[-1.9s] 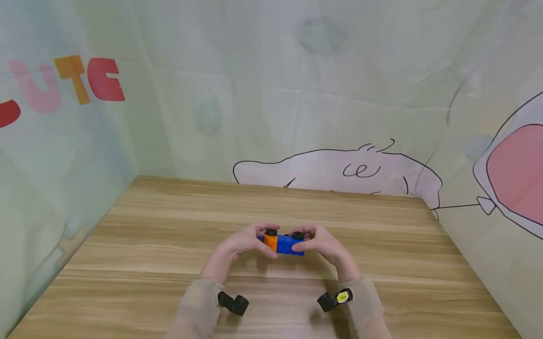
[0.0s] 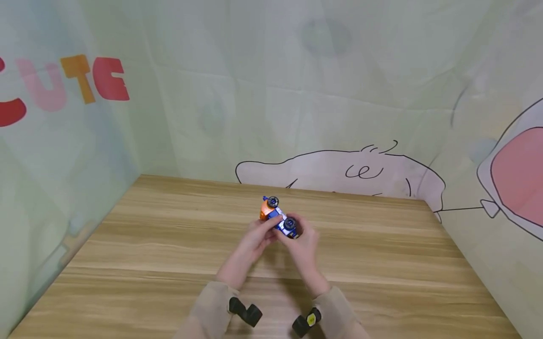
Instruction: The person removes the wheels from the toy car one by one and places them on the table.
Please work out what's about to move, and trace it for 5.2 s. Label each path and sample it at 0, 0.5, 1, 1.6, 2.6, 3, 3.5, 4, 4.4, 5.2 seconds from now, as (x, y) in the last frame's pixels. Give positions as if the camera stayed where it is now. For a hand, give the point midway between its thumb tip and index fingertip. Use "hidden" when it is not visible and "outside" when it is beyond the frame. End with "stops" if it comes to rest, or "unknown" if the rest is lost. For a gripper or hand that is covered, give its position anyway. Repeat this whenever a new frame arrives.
blue and orange toy car: (279, 218) (273, 218) (269, 220) (272, 223) (275, 229) (274, 230) (275, 233) (270, 229) stops
black toy wheel: (289, 224) (283, 226) (280, 230) (281, 238) (281, 242) (280, 243) (280, 245) (284, 242) (291, 239) (301, 229)
black toy wheel: (272, 202) (269, 202) (270, 203) (278, 209) (281, 214) (283, 214) (284, 216) (278, 212) stops
left hand: (270, 217) (266, 217) (264, 217) (268, 221) (273, 226) (273, 227) (274, 229) (266, 225) stops
right hand: (270, 222) (265, 223) (275, 223) (274, 242) (267, 246) (269, 246) (271, 249) (271, 248) (280, 245) (288, 234)

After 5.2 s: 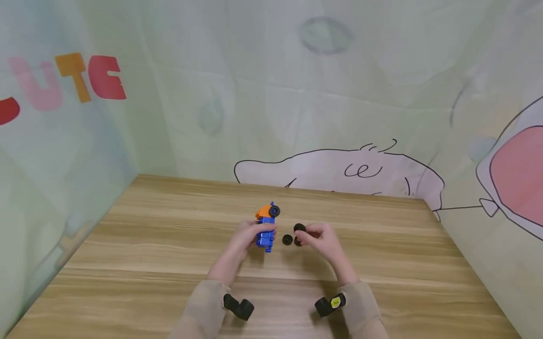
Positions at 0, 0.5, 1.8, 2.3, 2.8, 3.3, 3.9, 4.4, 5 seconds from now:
blue and orange toy car: (266, 227) (266, 227) (267, 228) (267, 228) (266, 228) (266, 228) (268, 230) (271, 232) (274, 235)
black toy wheel: (300, 229) (306, 228) (315, 236) (313, 237) (313, 238) (312, 240) (312, 240) (312, 240) hidden
black toy wheel: (274, 211) (274, 212) (275, 213) (274, 212) (274, 212) (274, 212) (276, 214) (280, 217) (284, 223)
left hand: (263, 224) (264, 224) (264, 225) (263, 225) (263, 225) (264, 225) (266, 226) (268, 229) (272, 232)
right hand: (286, 234) (295, 232) (305, 237) (305, 238) (307, 239) (307, 240) (306, 229) (296, 221) (278, 227)

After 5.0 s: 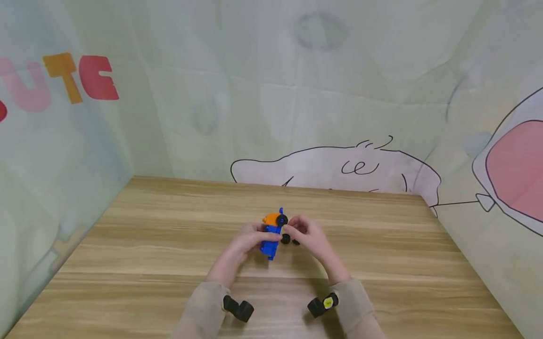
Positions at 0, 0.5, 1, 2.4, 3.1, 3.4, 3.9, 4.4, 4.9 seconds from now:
blue and orange toy car: (271, 234) (274, 237) (275, 240) (276, 245) stops
black toy wheel: (282, 221) (285, 225) (287, 226) (288, 230) stops
left hand: (269, 231) (273, 235) (274, 237) (274, 241) stops
right hand: (276, 226) (270, 229) (271, 230) (276, 236) (276, 236) (276, 236) (278, 237) stops

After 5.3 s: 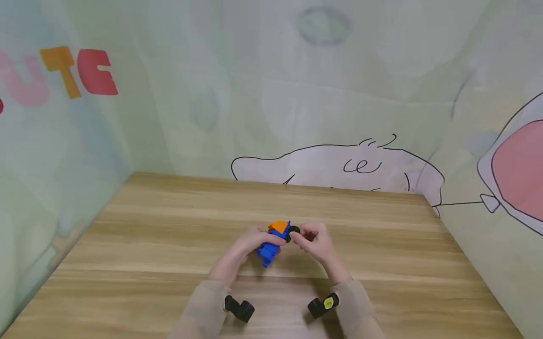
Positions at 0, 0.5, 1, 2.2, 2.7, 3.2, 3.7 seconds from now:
blue and orange toy car: (273, 243) (271, 239) (269, 237) (258, 226) stops
black toy wheel: (294, 232) (294, 230) (296, 228) (321, 221) (323, 232) (323, 236) (323, 237)
left hand: (272, 239) (270, 235) (268, 233) (256, 222) stops
right hand: (284, 238) (283, 234) (285, 230) (312, 223) (314, 234) stops

